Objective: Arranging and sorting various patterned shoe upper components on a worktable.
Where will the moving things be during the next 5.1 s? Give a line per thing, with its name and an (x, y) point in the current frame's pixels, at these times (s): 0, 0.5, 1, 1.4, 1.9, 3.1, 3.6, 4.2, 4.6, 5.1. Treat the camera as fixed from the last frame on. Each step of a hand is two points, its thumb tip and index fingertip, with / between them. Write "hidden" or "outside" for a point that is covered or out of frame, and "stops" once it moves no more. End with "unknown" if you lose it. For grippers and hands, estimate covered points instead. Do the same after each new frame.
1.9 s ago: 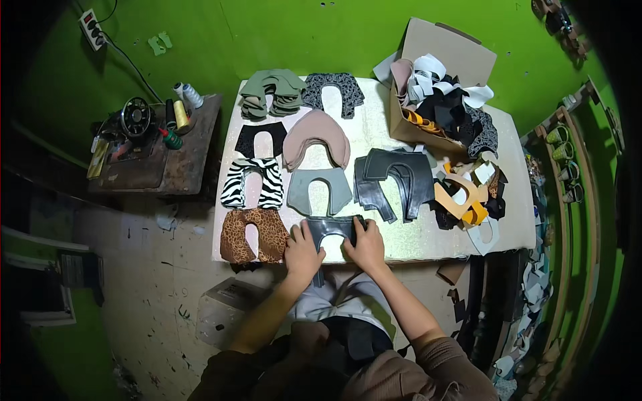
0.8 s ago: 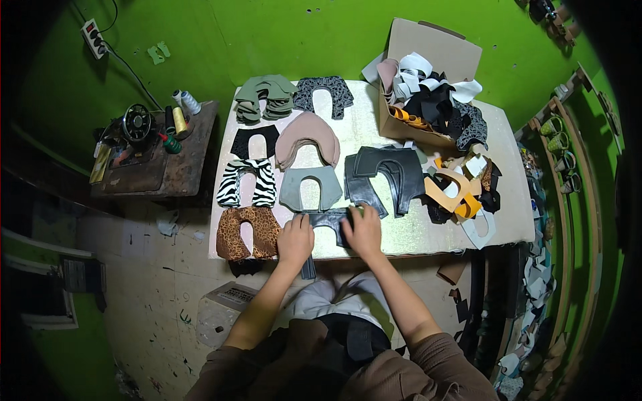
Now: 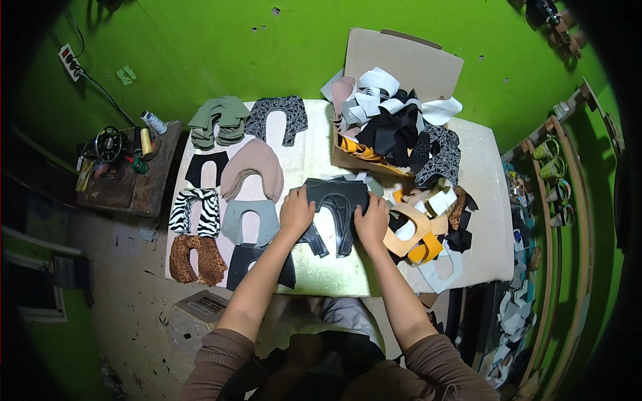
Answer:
dark grey leather shoe upper stack: (336, 191) (336, 193) (277, 243) (274, 246) (274, 253) (263, 260) (258, 264) (262, 253) stops
left hand: (312, 203)/(304, 185) (306, 205)/(303, 199) (257, 256)/(255, 247) (262, 265)/(253, 245) (256, 263)/(261, 248) (249, 263)/(236, 244) (256, 265)/(240, 244) (263, 259)/(245, 240) (280, 256)/(272, 239) (310, 220)/(293, 200)
right hand: (360, 208)/(371, 192) (371, 208)/(371, 193) (326, 262)/(319, 245) (317, 264)/(308, 253) (319, 248)/(313, 239) (302, 269)/(311, 253) (293, 274)/(303, 256) (277, 259)/(281, 238) (304, 249)/(306, 234) (353, 199)/(359, 186)

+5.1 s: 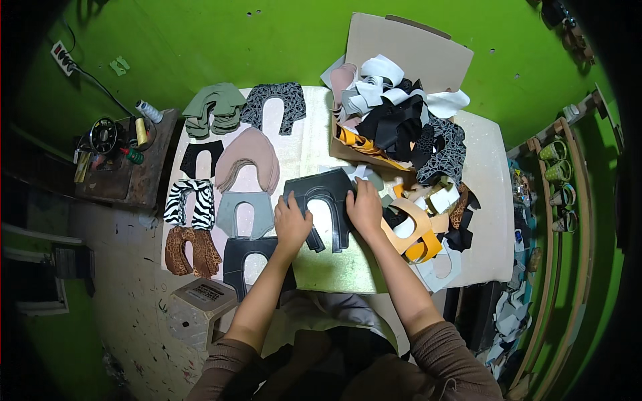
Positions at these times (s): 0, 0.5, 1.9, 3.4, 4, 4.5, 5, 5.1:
dark grey leather shoe upper stack: (321, 187) (323, 187) (274, 243) (248, 254) stops
left hand: (306, 213)/(289, 192) (300, 209)/(280, 190) (256, 264)/(250, 250) (261, 264)/(253, 242) (305, 230)/(295, 209) (310, 215)/(285, 194) (298, 208)/(297, 197) (294, 209)/(294, 197)
right hand: (351, 193)/(358, 179) (355, 198)/(356, 188) (312, 255)/(319, 237) (273, 261)/(277, 241) (337, 223)/(342, 205) (350, 209)/(357, 187) (344, 204)/(357, 180) (343, 202)/(355, 177)

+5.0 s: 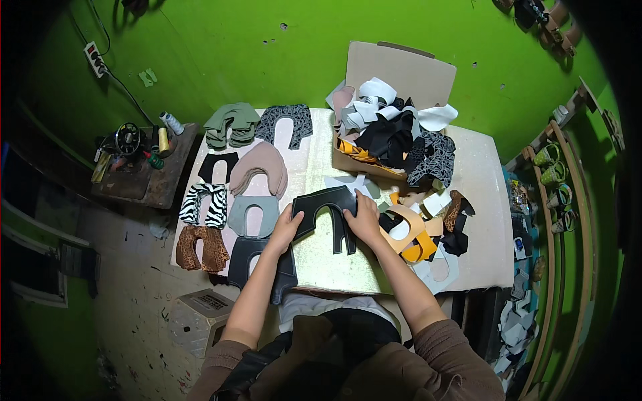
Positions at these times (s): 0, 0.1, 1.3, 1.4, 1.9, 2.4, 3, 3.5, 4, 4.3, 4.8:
dark grey leather shoe upper stack: (326, 199) (322, 199) (264, 246) (266, 246) (266, 246) (267, 246) (266, 245) (260, 246) stops
yellow shoe upper bunch: (410, 234) (410, 234) (410, 234) (410, 234) (410, 234) (410, 234) (410, 234) (410, 234) (410, 234) (410, 230) (397, 236)
left hand: (304, 212)/(303, 203) (299, 211)/(300, 202) (249, 257)/(244, 243) (249, 256)/(245, 240) (258, 259)/(245, 236) (270, 259)/(262, 233) (268, 251)/(263, 235) (268, 263)/(261, 239) (276, 262)/(271, 239) (347, 256)/(348, 233) (397, 254)/(401, 224)
right hand: (346, 211)/(358, 190) (344, 207)/(356, 186) (296, 254)/(302, 243) (299, 255)/(305, 244) (299, 255)/(307, 243) (281, 258)/(287, 231) (277, 253)/(284, 237) (275, 260)/(284, 239) (306, 263)/(303, 240) (387, 242)/(383, 223) (416, 226)/(407, 219)

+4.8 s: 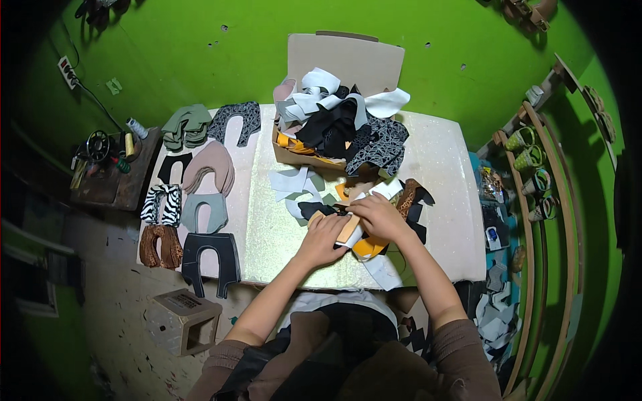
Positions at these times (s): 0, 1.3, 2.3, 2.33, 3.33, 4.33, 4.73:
yellow shoe upper bunch: (348, 229) (321, 212) (326, 209) (322, 208) (253, 216) (254, 198) (254, 197)
left hand: (344, 247)/(345, 216) (307, 190)/(311, 175) (314, 207)/(324, 210) (310, 206)/(320, 211) (235, 226)/(240, 225) (236, 207)/(236, 199) (237, 208)/(236, 198)
right hand: (362, 218)/(352, 210) (369, 203)/(356, 193) (341, 213)/(338, 200) (337, 214)/(335, 203) (276, 221)/(272, 219) (279, 209)/(284, 203) (276, 210)/(281, 202)

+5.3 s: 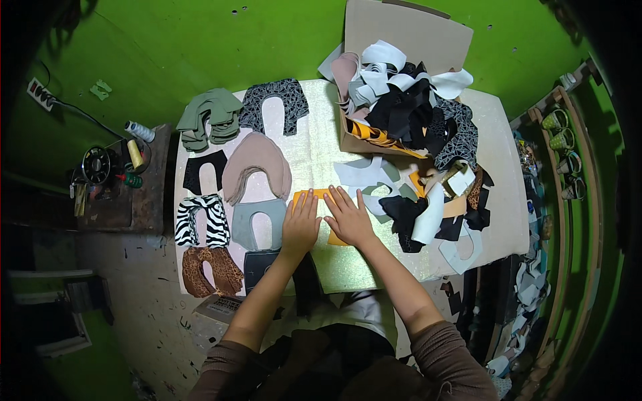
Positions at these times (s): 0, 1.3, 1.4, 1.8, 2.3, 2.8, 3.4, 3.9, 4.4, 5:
yellow shoe upper piece: hidden (436, 176) (436, 176) (436, 176) (436, 176) (449, 184) (463, 195) (462, 167) (456, 161) (436, 181)
cardboard box of fabric pieces: (399, 98) (440, 106) stops
pile of mixed fabric pieces: (429, 205) (429, 205) (429, 205) (422, 205) (427, 208) (444, 209) (451, 211) stops
left hand: (320, 217)/(315, 196) (412, 144)/(384, 129) (412, 144)/(384, 129) (381, 174)/(359, 162) (409, 198)/(395, 191) (420, 201)/(414, 190) (423, 198)/(416, 183) (422, 175)/(422, 174) (408, 188)/(402, 176) (404, 190)/(403, 185)
right hand: (326, 218)/(327, 194) (462, 160)/(459, 156) (463, 160)/(460, 153) (421, 204)/(423, 182) (419, 225)/(425, 204) (434, 204)/(434, 198) (445, 183)/(442, 179) (451, 165)/(443, 160) (454, 165)/(444, 169) (433, 200)/(431, 198)

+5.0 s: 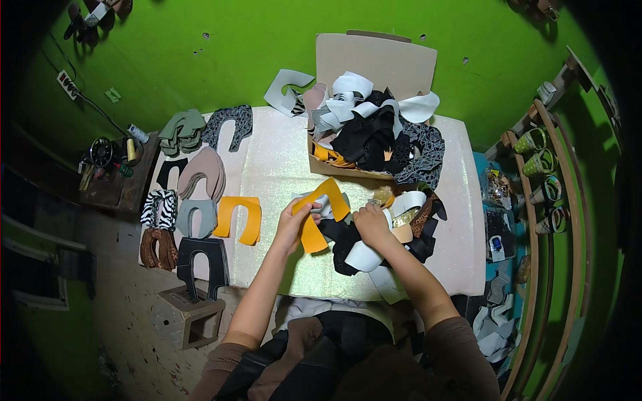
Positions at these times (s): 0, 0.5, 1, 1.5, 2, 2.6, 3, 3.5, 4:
yellow shoe upper piece: (323, 192) (305, 173) (307, 179) (313, 196) (319, 204) (287, 204) (254, 211) (236, 199) (238, 196)
yellow shoe upper piece: (385, 204) (371, 202) (344, 204) (344, 186) (326, 201) (300, 204) (268, 212) (252, 203) (254, 201)
left hand: (308, 203)/(312, 200) (290, 189)/(294, 183) (291, 183)/(304, 175) (309, 196)/(315, 183) (327, 206)/(331, 193) (290, 203)/(301, 208) (242, 215)/(249, 216) (236, 202)/(236, 196) (247, 207)/(249, 198)
right hand: (361, 222)/(361, 220) (372, 196)/(374, 194) (363, 197)/(357, 191) (364, 186)/(363, 178) (338, 206)/(342, 197) (313, 214)/(319, 204) (280, 221)/(280, 219) (264, 211)/(271, 205) (259, 211)/(260, 196)

